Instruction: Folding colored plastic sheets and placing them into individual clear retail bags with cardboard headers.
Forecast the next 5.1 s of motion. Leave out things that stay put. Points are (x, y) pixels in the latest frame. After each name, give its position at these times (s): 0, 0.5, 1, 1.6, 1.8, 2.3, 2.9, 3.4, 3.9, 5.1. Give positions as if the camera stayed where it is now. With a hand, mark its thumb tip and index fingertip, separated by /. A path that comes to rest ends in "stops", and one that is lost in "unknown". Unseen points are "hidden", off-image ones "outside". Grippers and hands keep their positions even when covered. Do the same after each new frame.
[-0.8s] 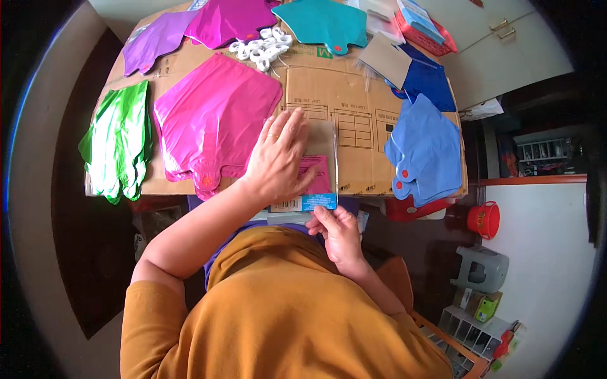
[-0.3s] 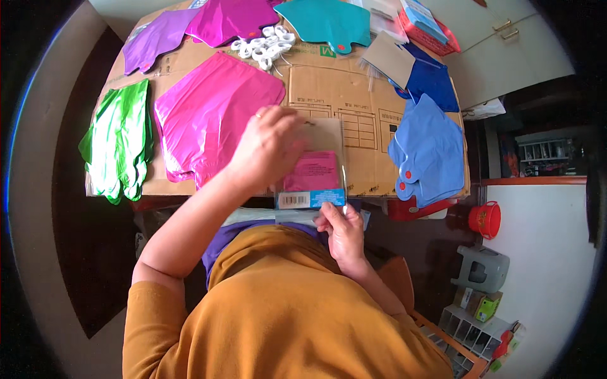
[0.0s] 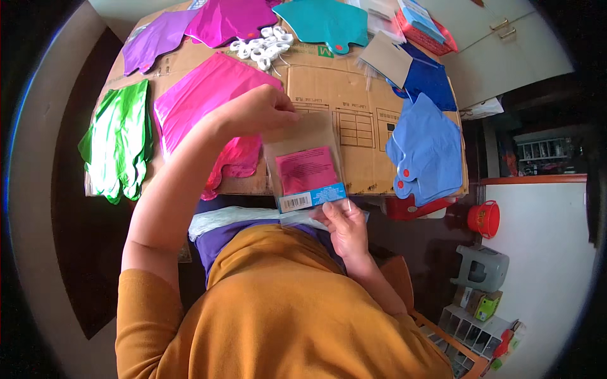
clear retail bag with cardboard header and folded pink sheet: (304, 163) (312, 165) (317, 163) (314, 158) (313, 160) (311, 161) (309, 142) (309, 145) (310, 144) (313, 148)
clear plastic straw: hidden hidden hidden hidden hidden hidden hidden hidden (351, 183) (342, 144)
left hand: (296, 119)/(291, 114) (302, 116)/(301, 117) (298, 116)/(307, 107) (310, 141)/(323, 132) (309, 149)/(315, 142) (316, 160)/(323, 145) (307, 184)/(314, 167) (305, 183)/(311, 174) (310, 180)/(318, 173) (300, 187)/(316, 182)
right hand: (328, 203)/(323, 200) (328, 211)/(321, 196) (325, 206)/(320, 203) (319, 202)/(313, 199) (317, 201)/(310, 197) (321, 203)/(311, 207) (378, 103)/(387, 117) (380, 199)/(384, 201) (359, 209)/(367, 208) (354, 197)/(357, 188)

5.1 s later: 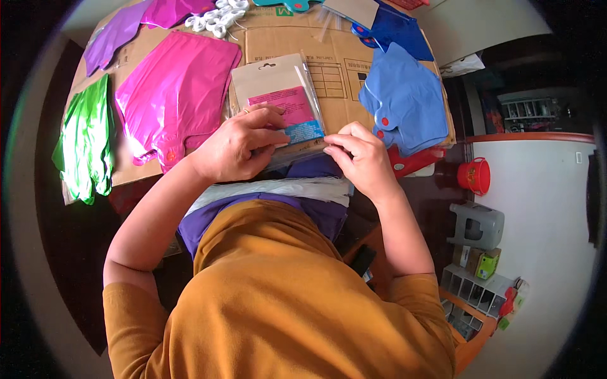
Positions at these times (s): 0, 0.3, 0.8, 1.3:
thin clear adhesive backing strip: (300, 152) (301, 150) (299, 256) hidden
left hand: (268, 147)/(285, 139) (269, 148)/(286, 140) (266, 146)/(285, 139) (264, 158)/(260, 149)
right hand: (330, 152)/(332, 142) (330, 148)/(335, 146) (348, 253)/(348, 251) (313, 150)/(319, 140)

